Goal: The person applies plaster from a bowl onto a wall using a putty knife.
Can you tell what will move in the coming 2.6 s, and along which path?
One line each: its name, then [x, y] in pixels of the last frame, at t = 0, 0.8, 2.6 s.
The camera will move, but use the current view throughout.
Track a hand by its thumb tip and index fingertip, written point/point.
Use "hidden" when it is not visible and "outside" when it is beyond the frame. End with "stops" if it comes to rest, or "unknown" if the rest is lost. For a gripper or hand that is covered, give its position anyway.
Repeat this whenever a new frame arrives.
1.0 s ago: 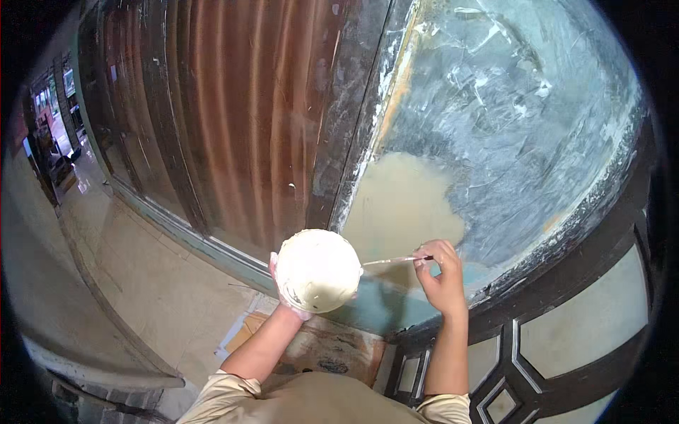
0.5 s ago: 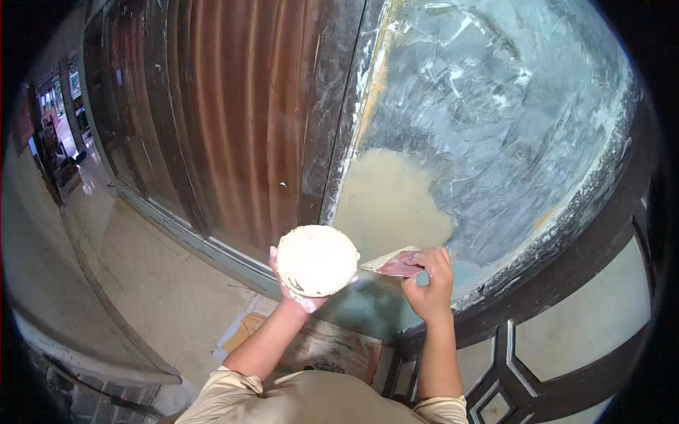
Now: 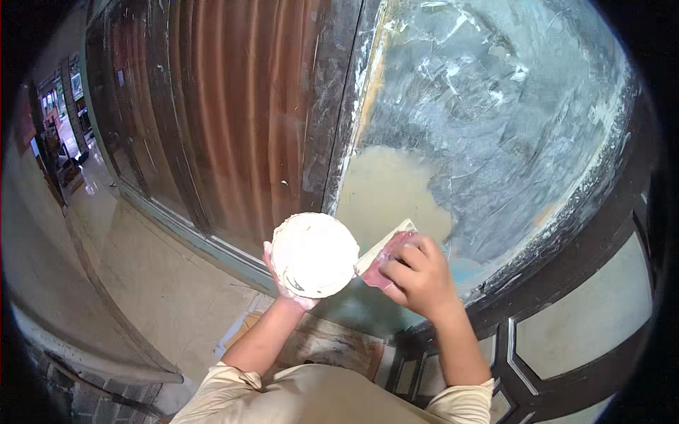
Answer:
bowl of white plaster: [314, 255] [323, 271] [334, 283]
red putty knife: [386, 254] [383, 204] [359, 248]
left hand: [263, 242]/[312, 219] [274, 243]/[337, 235] [294, 246]/[356, 242]
right hand: [385, 283]/[387, 269] [392, 234]/[396, 222] [365, 254]/[356, 231]

